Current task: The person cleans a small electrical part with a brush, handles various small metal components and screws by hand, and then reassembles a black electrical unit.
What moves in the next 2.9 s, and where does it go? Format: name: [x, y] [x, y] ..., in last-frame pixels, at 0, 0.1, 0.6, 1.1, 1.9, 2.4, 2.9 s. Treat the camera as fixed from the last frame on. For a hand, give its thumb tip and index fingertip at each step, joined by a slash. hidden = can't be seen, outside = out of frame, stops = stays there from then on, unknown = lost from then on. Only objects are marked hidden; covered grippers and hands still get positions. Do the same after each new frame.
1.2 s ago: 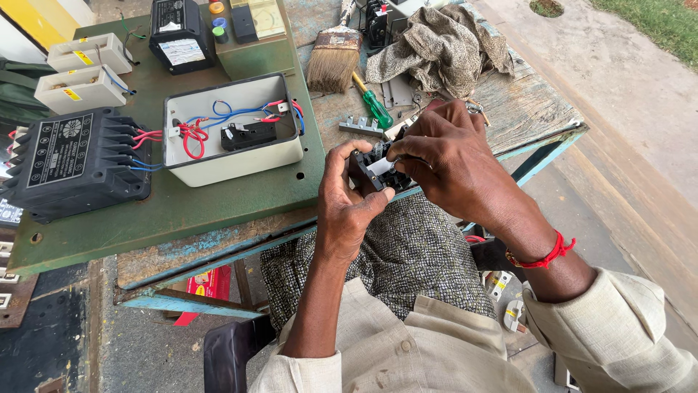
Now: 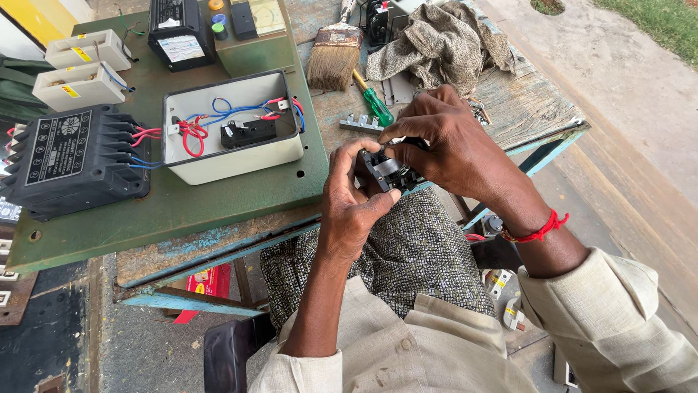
black electrical unit: [389, 170] [389, 170] [390, 169] [394, 166] [390, 177] [384, 171] [375, 168]
left hand: [398, 199]/[378, 147] [397, 199]/[377, 148] [396, 198]/[375, 147] [396, 201]/[375, 145] [354, 166]/[390, 165] [356, 168]/[375, 162] [349, 169]/[365, 154]
right hand: [393, 158]/[385, 136] [393, 157]/[389, 135] [394, 154]/[395, 132] [418, 146]/[413, 130] [402, 152]/[398, 145] [435, 117]/[434, 103] [419, 147]/[411, 116]

